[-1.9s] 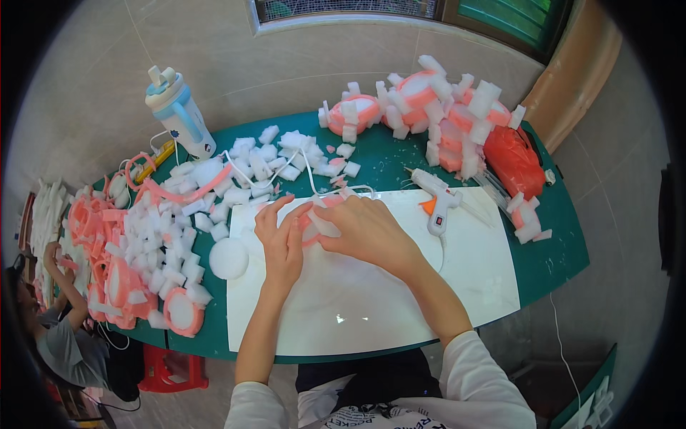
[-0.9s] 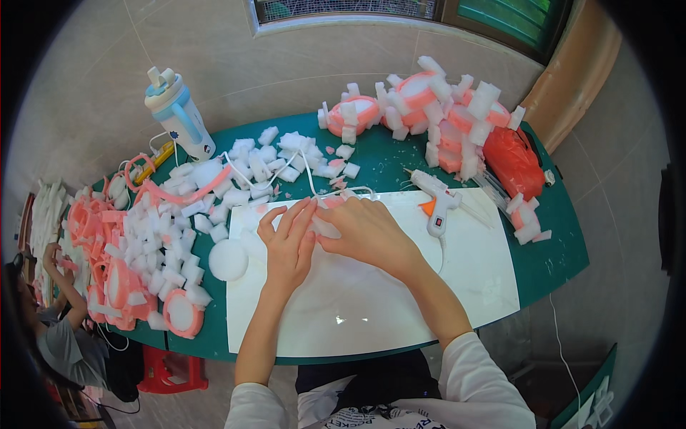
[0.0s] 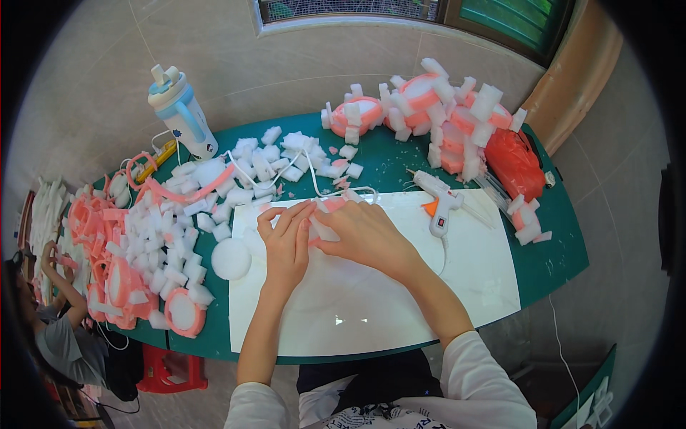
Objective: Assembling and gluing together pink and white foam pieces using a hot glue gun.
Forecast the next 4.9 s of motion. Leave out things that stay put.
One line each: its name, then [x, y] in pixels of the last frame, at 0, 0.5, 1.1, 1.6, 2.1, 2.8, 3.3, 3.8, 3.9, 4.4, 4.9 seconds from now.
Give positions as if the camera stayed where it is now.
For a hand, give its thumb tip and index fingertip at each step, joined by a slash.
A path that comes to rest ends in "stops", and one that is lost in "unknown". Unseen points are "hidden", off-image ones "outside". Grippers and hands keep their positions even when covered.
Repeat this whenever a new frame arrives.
left hand: [304, 222]/[313, 208] [305, 224]/[313, 208] [305, 224]/[312, 208] [307, 224]/[312, 208] [304, 223]/[309, 209] [281, 223]/[286, 228] [311, 226]/[301, 220] [313, 227]/[303, 222] [314, 228]/[303, 222] stops
right hand: [320, 244]/[323, 221] [320, 247]/[328, 228] [319, 247]/[328, 228] [321, 241]/[331, 230] [325, 235]/[323, 223] [324, 234]/[320, 219] [324, 226]/[321, 213] stops

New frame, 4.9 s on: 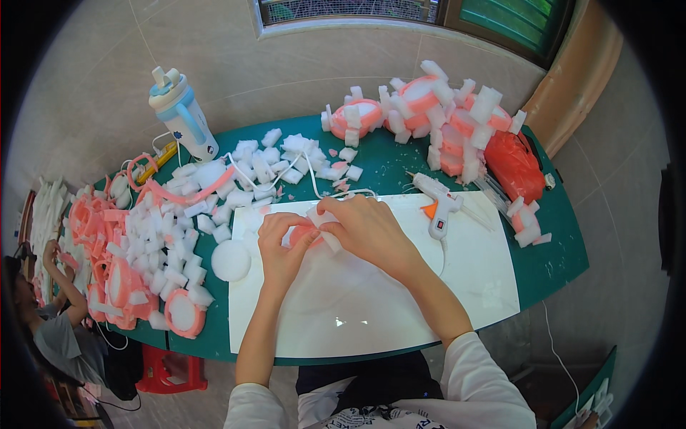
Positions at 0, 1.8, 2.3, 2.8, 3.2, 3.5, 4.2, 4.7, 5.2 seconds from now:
pink foam ring with white disc and blocks: [312, 230] [314, 231] [315, 229] [313, 230] [313, 230] [316, 228] [317, 226] [319, 222] [311, 208]
left hand: [318, 233]/[305, 226] [319, 238]/[312, 220] [318, 233]/[311, 217] [315, 230]/[309, 219] [315, 230]/[312, 217] [296, 230]/[310, 213] [297, 229]/[305, 209] [319, 234]/[309, 216] [305, 222]/[293, 210]
right hand: [323, 228]/[323, 215] [326, 235]/[331, 230] [325, 220]/[330, 215] [321, 229]/[324, 223] [322, 225]/[326, 221] [326, 216]/[324, 208] [323, 216]/[324, 208] [338, 207]/[336, 201] [361, 185]/[359, 173]

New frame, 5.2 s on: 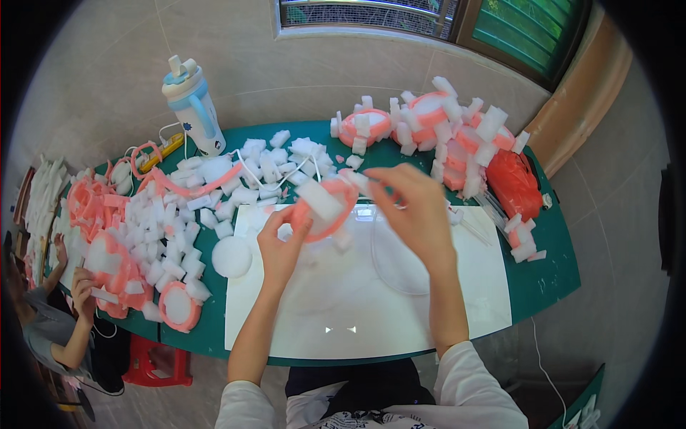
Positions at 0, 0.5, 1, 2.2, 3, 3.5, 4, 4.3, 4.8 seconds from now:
pink foam ring with white disc and blocks: [323, 209] [309, 199] [327, 208] [377, 101] [363, 101] stops
left hand: [314, 223]/[303, 210] [279, 207]/[294, 198] [283, 212]/[300, 199] [294, 210]/[308, 205] [294, 209]/[308, 204] [291, 207]/[306, 203] [287, 208]/[300, 201] stops
right hand: [377, 191]/[375, 179] [363, 200]/[369, 194] [349, 203]/[356, 194] [388, 94]/[396, 98] [369, 66]/[379, 79] outside outside unknown

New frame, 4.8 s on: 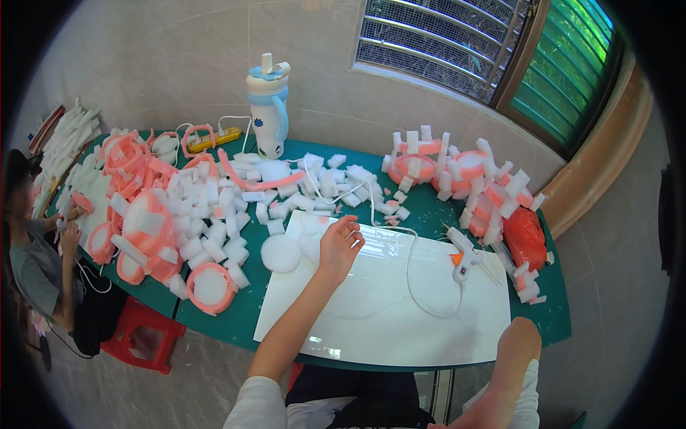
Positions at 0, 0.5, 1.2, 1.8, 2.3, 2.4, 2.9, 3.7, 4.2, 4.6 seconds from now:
pink foam ring with white disc and blocks: [419, 146] [419, 146] [420, 147] [386, 111] [353, 161] stops
pink foam ring with white disc and blocks: [210, 286] [210, 286] [210, 286] [210, 286] [210, 286] [210, 286] [210, 286] [205, 279] [220, 291] [324, 282]
left hand: [342, 220]/[354, 218] [368, 226]/[379, 226] [298, 317]/[295, 308] [299, 316]/[297, 311] [305, 315]/[301, 315] [305, 312]/[301, 313] [291, 307]/[285, 299] [218, 299]/[204, 295] [234, 312]/[220, 309] [311, 307]/[303, 302]
right hand: outside/[429, 421] outside [438, 171]/[432, 163] [395, 137]/[392, 129] [357, 179]/[357, 178] [355, 179]/[355, 175] outside unknown

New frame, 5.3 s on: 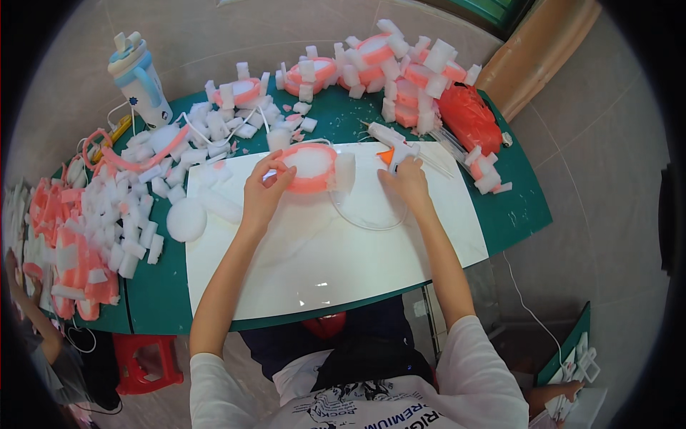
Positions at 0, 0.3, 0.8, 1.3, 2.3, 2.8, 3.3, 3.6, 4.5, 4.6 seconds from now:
pink foam ring with white disc and blocks: [308, 167] [301, 164] [268, 162] [280, 177] [276, 169] [277, 169] [276, 168] [275, 167] [285, 169] [284, 168]
white hot glue gun: [396, 146] [398, 146] [426, 120] [399, 126] [342, 177] [342, 176] [344, 176] [344, 177] [400, 142] [400, 141]
left hand: [295, 171]/[288, 172] [283, 171]/[267, 155] [260, 171]/[245, 151] [276, 187]/[265, 153] [276, 186]/[262, 169] [275, 185]/[261, 168] [274, 184]/[260, 169] [272, 182]/[257, 167] [292, 181]/[279, 164] [293, 181]/[280, 163]
right hand: [381, 170]/[404, 166] [391, 163]/[409, 163] [420, 148]/[405, 136] [379, 168]/[365, 148] [338, 214]/[334, 207] [342, 216]/[341, 211] [343, 218]/[341, 206] [347, 219]/[340, 207] [398, 150]/[410, 166] [398, 150]/[413, 165]

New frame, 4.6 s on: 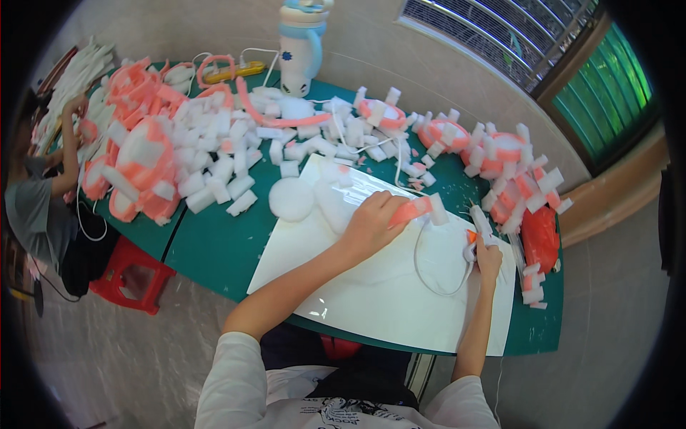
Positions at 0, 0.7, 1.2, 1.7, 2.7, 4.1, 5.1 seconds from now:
pink foam ring with white disc and blocks: [412, 210] [417, 212] [422, 211] [420, 214] [406, 206] [396, 208] [399, 210]
white foam disc: [292, 199] [284, 199] [213, 210] stops
small white foam block: hidden hidden hidden hidden [462, 181] [416, 200] [416, 204]
right hand: [478, 235]/[482, 252] [290, 215]/[298, 200] [325, 204]/[320, 188] [259, 173]/[252, 155] [454, 197]/[467, 171] [428, 222]/[421, 197] [428, 222]/[419, 202]

